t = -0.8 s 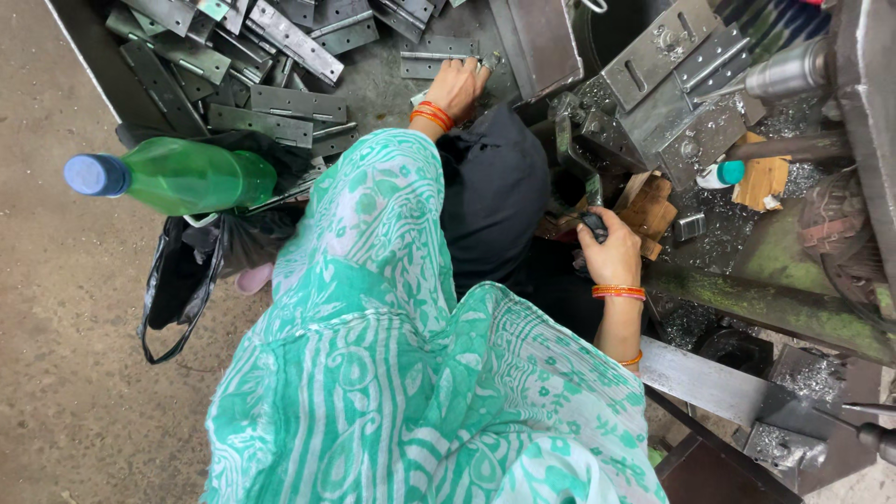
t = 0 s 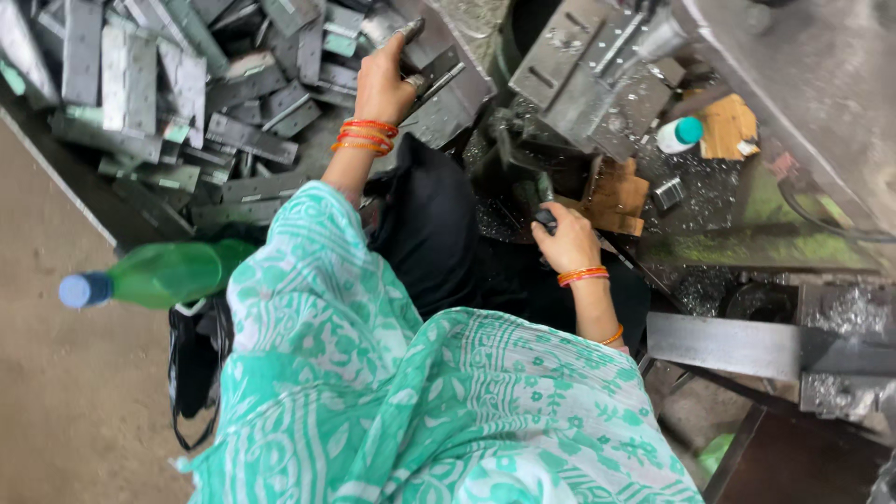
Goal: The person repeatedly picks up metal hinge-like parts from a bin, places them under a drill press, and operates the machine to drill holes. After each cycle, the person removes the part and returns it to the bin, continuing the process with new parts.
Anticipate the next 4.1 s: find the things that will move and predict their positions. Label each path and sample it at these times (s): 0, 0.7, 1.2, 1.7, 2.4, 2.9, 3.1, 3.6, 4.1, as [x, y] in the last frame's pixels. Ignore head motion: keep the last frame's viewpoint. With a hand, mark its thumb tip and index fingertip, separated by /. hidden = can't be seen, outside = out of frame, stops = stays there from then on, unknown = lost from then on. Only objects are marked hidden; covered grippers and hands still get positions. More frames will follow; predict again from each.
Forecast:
steel hinge with holes: [393, 38] [562, 94] [569, 85] [566, 77] [576, 67] [570, 68] [579, 69] stops
drill press lever with black handle: [545, 218] [539, 210] [539, 213] [536, 207] [515, 240] [527, 222] [531, 221] stops
left hand: [415, 77]/[414, 25] [529, 94]/[536, 72] [535, 116]/[533, 112] [535, 123]/[533, 112] [540, 121]/[538, 109] [534, 122]/[536, 110] [544, 119]/[544, 108] stops
right hand: [534, 223]/[543, 205] [530, 222]/[541, 197] [528, 221]/[544, 197] [525, 217]/[541, 195] [502, 252]/[510, 227] [517, 235]/[531, 209] [521, 234]/[536, 207] stops

